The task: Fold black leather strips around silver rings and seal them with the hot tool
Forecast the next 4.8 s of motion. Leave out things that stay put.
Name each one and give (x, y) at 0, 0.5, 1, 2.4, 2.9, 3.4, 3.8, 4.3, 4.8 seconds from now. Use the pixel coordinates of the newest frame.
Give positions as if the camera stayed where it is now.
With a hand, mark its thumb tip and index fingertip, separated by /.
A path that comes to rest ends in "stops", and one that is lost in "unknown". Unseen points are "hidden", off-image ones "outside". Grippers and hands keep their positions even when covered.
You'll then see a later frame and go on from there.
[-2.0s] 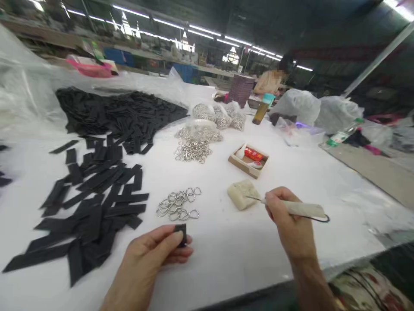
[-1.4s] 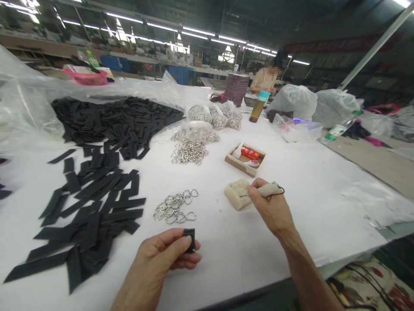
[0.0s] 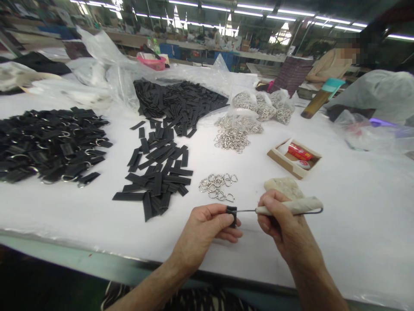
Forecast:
white-handled hot tool: (289, 207) (288, 199) (324, 217) hidden hidden (268, 255) (242, 216) (230, 216) (228, 211)
black leather strip with ring: (232, 216) (232, 220) (225, 220) (70, 177) hidden hidden hidden hidden hidden
black leather strip: hidden hidden hidden hidden hidden hidden (148, 199) (165, 204) (195, 225)
left hand: (235, 215)/(240, 220) (235, 216)/(241, 227) (230, 217)/(234, 229) (78, 173)/(75, 176) (135, 193)/(137, 182) (143, 199)/(156, 189) (150, 199)/(156, 195) (172, 205)/(170, 207) (202, 224)/(204, 221)
right hand: (262, 196)/(265, 213) (261, 192)/(268, 211) (289, 199)/(289, 204) unknown

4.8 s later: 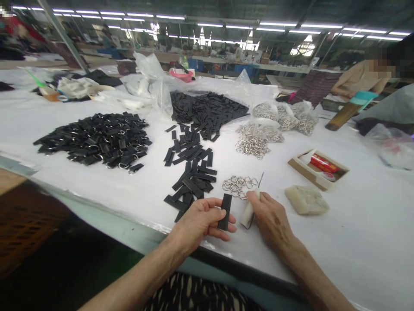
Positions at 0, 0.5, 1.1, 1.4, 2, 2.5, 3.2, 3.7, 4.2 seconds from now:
white-handled hot tool: (250, 208) (255, 222) (266, 232) (256, 247) (258, 246) (260, 228) (260, 226) (259, 226) (256, 223)
black leather strip: (225, 212) (235, 220) (234, 215) (234, 210) (233, 212) (233, 207) (233, 211) stops
silver D-ring: hidden (242, 202) (235, 212) (233, 207) (234, 214) hidden hidden hidden hidden
left hand: (231, 211)/(232, 211) (240, 219)/(247, 221) (238, 215)/(236, 199) (237, 210)/(235, 202) (238, 208)/(233, 213) (240, 212)/(246, 215) (235, 213)/(245, 217) (236, 215)/(241, 226) (237, 218)/(247, 219)
right hand: (258, 203)/(248, 201) (252, 207)/(247, 204) (257, 216)/(254, 201) (249, 230)/(241, 232) (244, 226)/(238, 220) (242, 216)/(249, 214) stops

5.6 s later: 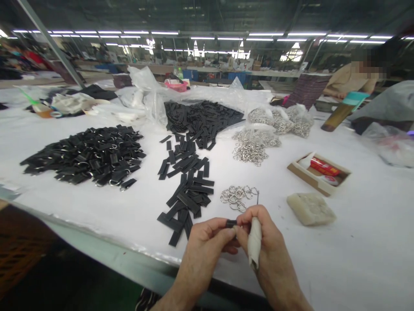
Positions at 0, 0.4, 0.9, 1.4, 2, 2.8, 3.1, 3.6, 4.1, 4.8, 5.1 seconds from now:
white-handled hot tool: (255, 238) (257, 237) (308, 261) (347, 237) (383, 215) (391, 216) (383, 232) (315, 221) (304, 218) (344, 227) (344, 247)
black leather strip: (231, 224) (231, 221) (229, 218) (232, 219) (242, 221) (247, 227) (247, 225) (247, 226) (247, 228) (245, 231) (243, 230)
left hand: (236, 229)/(245, 231) (236, 223)/(241, 230) (236, 218)/(238, 227) (243, 220)/(242, 226) (257, 221)/(255, 224) (254, 223)/(257, 232) (252, 223)/(258, 231) (252, 227)/(257, 232) (252, 227)/(257, 235) (250, 228)/(253, 238) (247, 227)/(251, 238)
right hand: (237, 226)/(242, 227) (238, 222)/(242, 223) (272, 235)/(276, 235) unknown

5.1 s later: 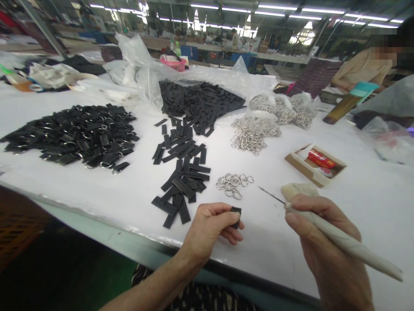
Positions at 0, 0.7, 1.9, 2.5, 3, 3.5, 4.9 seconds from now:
white-handled hot tool: (333, 234) (290, 238) (234, 214) (255, 211) (285, 206) (269, 197) (263, 241)
black leather strip: (236, 216) (192, 197) (131, 159) stops
black leather strip: hidden hidden hidden hidden (221, 197) (229, 205) (226, 210)
silver D-ring: hidden hidden hidden hidden (249, 187) (239, 188) (226, 203)
left hand: (241, 213)/(243, 223) (187, 196)/(186, 200) unknown
right hand: (288, 215)/(295, 208) (261, 221)/(263, 214) (239, 201)/(229, 204) unknown

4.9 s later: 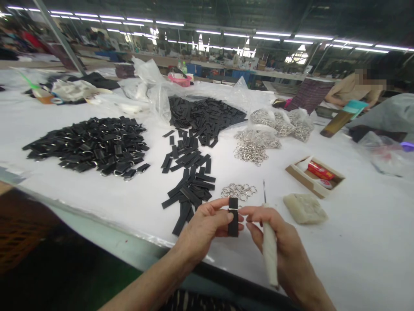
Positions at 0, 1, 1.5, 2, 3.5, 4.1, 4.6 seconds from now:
white-handled hot tool: (269, 246) (260, 240) (256, 231) (255, 229) (254, 226) (256, 227) (361, 241)
left hand: (237, 213)/(236, 201) (234, 213)/(237, 216) (236, 216)/(243, 216) (233, 217)/(240, 223) (236, 218)/(240, 222) (233, 216)/(238, 221) (240, 216)/(242, 225)
right hand: (252, 223)/(248, 223) (241, 220)/(244, 219) (240, 217)/(246, 219) (239, 215)/(242, 215) (238, 214)/(243, 215) (239, 213)/(244, 216) (338, 216)/(324, 213)

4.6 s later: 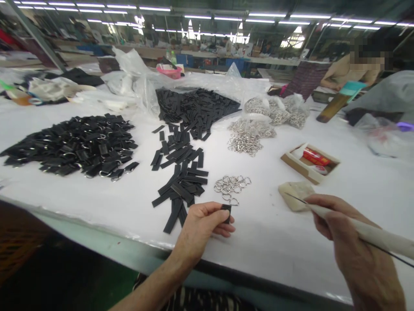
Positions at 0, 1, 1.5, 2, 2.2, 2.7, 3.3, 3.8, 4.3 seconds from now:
white-handled hot tool: (353, 227) (338, 191) (360, 196) (317, 212) (306, 209) (294, 206) (322, 203) (317, 230) (299, 238)
black leather strip: (226, 213) (246, 214) (239, 215) (239, 214) (239, 215) (239, 218) (235, 220) (231, 219) (219, 216)
left hand: (230, 211)/(233, 219) (256, 214)/(251, 219) (244, 214)/(248, 223) (243, 214)/(248, 219) (243, 216)/(249, 220) (244, 216)/(248, 223) (240, 217)/(244, 229) (235, 217)/(238, 227) (223, 213)/(227, 223)
right hand: (329, 204)/(316, 202) (313, 187)/(319, 197) (322, 186)/(330, 201) (284, 198)/(288, 215) (274, 197)/(279, 215) (262, 198)/(271, 214) (285, 192)/(293, 206) (277, 218)/(283, 210) (262, 214)/(263, 214)

